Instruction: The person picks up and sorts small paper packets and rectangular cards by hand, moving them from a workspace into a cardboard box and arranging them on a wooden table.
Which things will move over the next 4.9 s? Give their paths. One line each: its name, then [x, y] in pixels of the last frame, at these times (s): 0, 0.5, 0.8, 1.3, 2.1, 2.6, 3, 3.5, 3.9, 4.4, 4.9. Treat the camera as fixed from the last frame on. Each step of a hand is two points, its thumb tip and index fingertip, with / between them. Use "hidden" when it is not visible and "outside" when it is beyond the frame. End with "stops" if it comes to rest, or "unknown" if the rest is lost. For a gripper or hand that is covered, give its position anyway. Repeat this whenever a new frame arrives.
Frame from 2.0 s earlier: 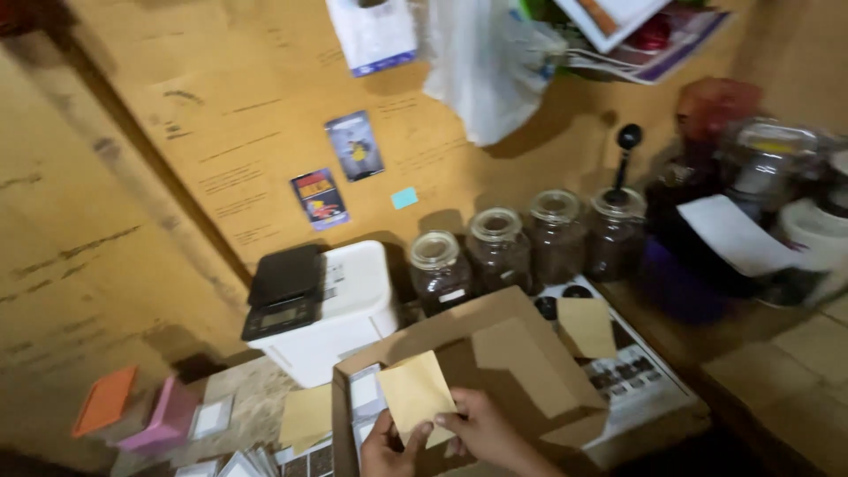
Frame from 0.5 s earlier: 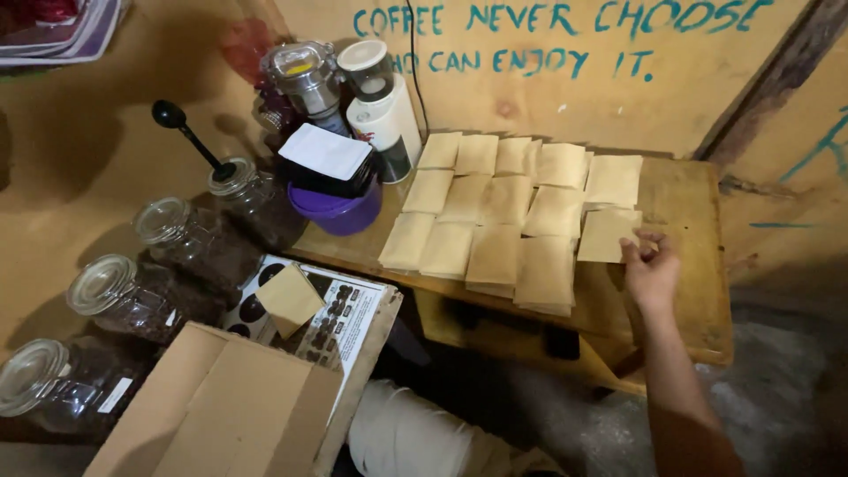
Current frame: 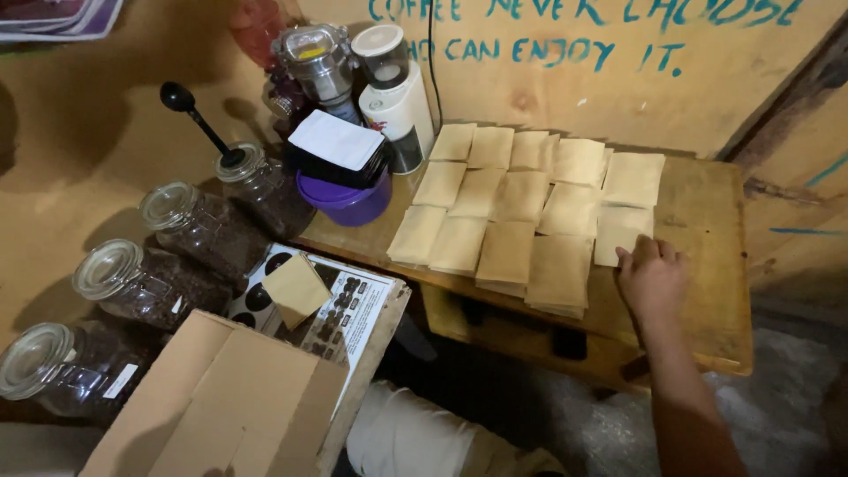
tan paper packet: [295, 289] [295, 289] [295, 289] [302, 289] [312, 286] outside outside outside outside outside outside
right hand: [622, 250]/[642, 250] [599, 236]/[607, 235] [383, 304]/[377, 289] [348, 308]/[339, 312] [337, 283]/[345, 290] [223, 457]/[243, 462] [208, 471]/[212, 474] outside outside/[179, 456] [208, 471]/[195, 452] outside

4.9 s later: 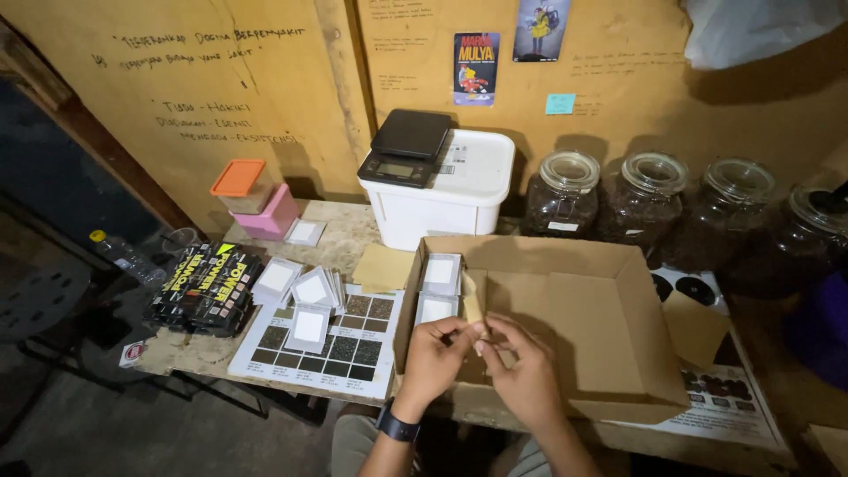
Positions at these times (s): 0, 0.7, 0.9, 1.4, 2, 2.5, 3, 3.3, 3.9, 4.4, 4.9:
tan paper packet: [473, 302] [467, 315] [464, 316] [454, 313] [460, 306] [473, 320] [470, 320] [463, 316] [465, 316] [459, 326] [383, 296]
left hand: [481, 326]/[482, 340] [493, 342]/[491, 343] [493, 338]/[492, 341] [479, 340]/[481, 347] [498, 340]/[493, 343] [456, 310]/[443, 282] [453, 313]/[436, 277] [448, 308]/[433, 276] [450, 311]/[437, 279] [450, 322]/[425, 280] [378, 294]/[338, 286]
right hand: [482, 345]/[486, 317] [485, 360]/[486, 335] [492, 350]/[487, 330] [500, 345]/[495, 350] [506, 347]/[508, 337] [511, 350]/[504, 354] [495, 351]/[495, 351] [488, 353]/[487, 351] [460, 364]/[469, 332] [453, 370]/[457, 348] [460, 356]/[457, 343]

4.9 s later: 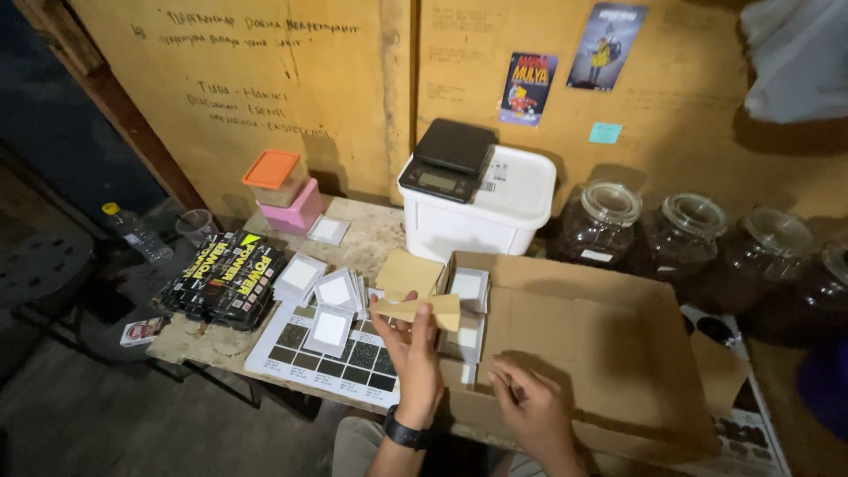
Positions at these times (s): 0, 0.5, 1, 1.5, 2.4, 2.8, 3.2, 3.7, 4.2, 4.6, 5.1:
tan paper packet: [421, 311] [418, 313] [419, 312] [420, 313] [426, 317] [438, 319] [440, 318] [452, 321] [453, 320] [458, 321] [438, 316]
white filter sachet: [457, 374] [457, 374] [459, 365] [461, 371] [501, 343] [499, 343] [502, 350] [501, 346] [502, 345] [512, 353] [495, 344]
left hand: [421, 311]/[373, 295] [420, 312]/[376, 291] [422, 315]/[375, 292] [424, 316]/[378, 292] [429, 317]/[390, 289] [443, 320]/[399, 285] [446, 320]/[398, 285] [454, 320]/[416, 282] [457, 320]/[415, 281] [462, 323]/[418, 282] [440, 318]/[406, 284]
right hand: [492, 379]/[490, 366] [466, 345]/[479, 337] [457, 386]/[464, 367] [462, 383]/[457, 369] [500, 348]/[497, 336] [508, 352]/[491, 332] [496, 354]/[498, 343] [499, 355]/[495, 347] [504, 355]/[492, 339] [491, 362]/[506, 347] [495, 359]/[498, 342]

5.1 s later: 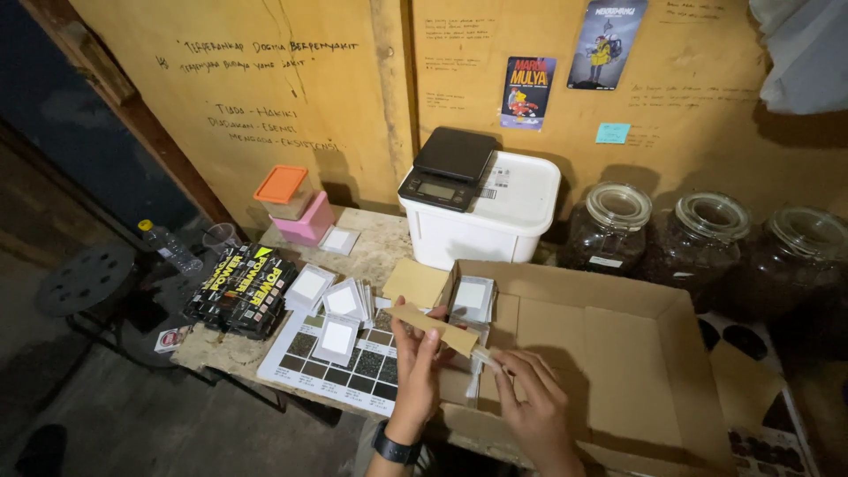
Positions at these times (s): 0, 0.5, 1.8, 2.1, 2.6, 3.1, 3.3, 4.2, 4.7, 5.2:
tan paper packet: [435, 327] [441, 329] [457, 341] [479, 342] [526, 347] [494, 349] [493, 360] [492, 352] [485, 348] [480, 337]
left hand: [434, 330]/[404, 295] [437, 334]/[410, 297] [458, 340]/[434, 294] [475, 347]/[466, 310] [498, 366]/[472, 324] [503, 368]/[493, 344] [491, 354]/[493, 349] [478, 342]/[472, 361] [472, 339]/[474, 346] [470, 343]/[474, 335]
right hand: [492, 372]/[494, 355] [496, 373]/[490, 361] [483, 379]/[471, 359] [498, 364]/[491, 340] [554, 356]/[583, 342] [504, 364]/[508, 344] [508, 356]/[504, 357] [504, 360]/[494, 349] [491, 364]/[484, 344] [493, 362]/[490, 347]

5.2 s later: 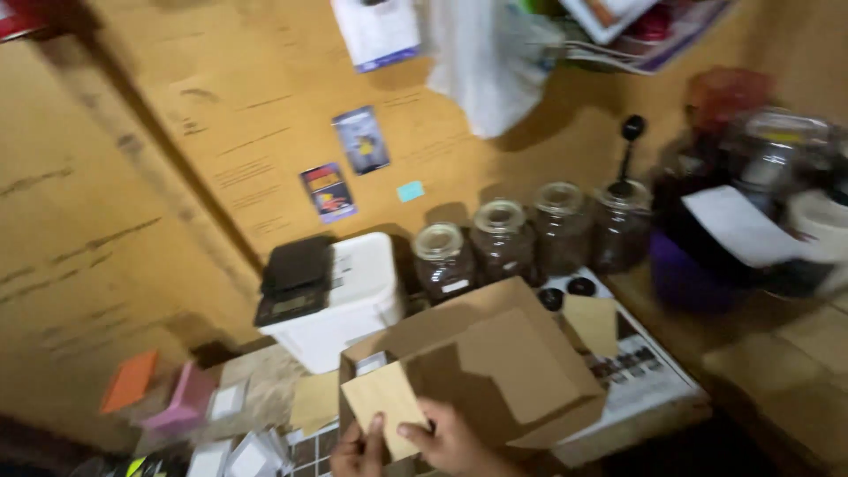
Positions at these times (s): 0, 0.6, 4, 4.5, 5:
tan paper packet: [386, 409] [604, 414] hidden hidden hidden
tan paper packet: [591, 325] [591, 325] [607, 308] [529, 380] [467, 397]
left hand: [382, 420]/[385, 410] [490, 423]/[478, 414] [582, 304]/[575, 291] [503, 390]/[497, 360] [443, 411]/[417, 388]
right hand: [401, 425]/[396, 412] [639, 465]/[628, 456] unknown

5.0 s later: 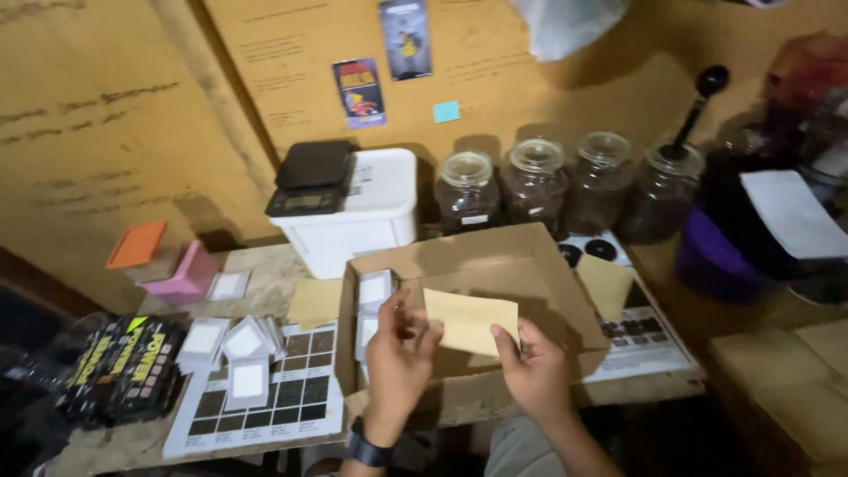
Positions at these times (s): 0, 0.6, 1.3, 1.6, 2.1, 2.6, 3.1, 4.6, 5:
tan paper packet: [470, 322] [438, 304] [416, 304] [416, 301] [426, 299] [413, 337] [407, 349] [378, 376] [304, 388]
left hand: [444, 330]/[423, 304] [456, 329]/[452, 326] [441, 331]/[444, 334] [447, 337]/[443, 328] [449, 338]/[443, 327] [408, 328]/[378, 298] [400, 350]/[370, 307] [368, 379]/[333, 334] [280, 391]/[266, 373]
right hand: [497, 331]/[500, 322] [461, 344]/[456, 321] [456, 332]/[453, 336] [456, 338]/[457, 318] [466, 328]/[470, 317] [447, 365]/[453, 353] [430, 381]/[429, 363] [399, 421]/[396, 392] [397, 359]/[387, 351]

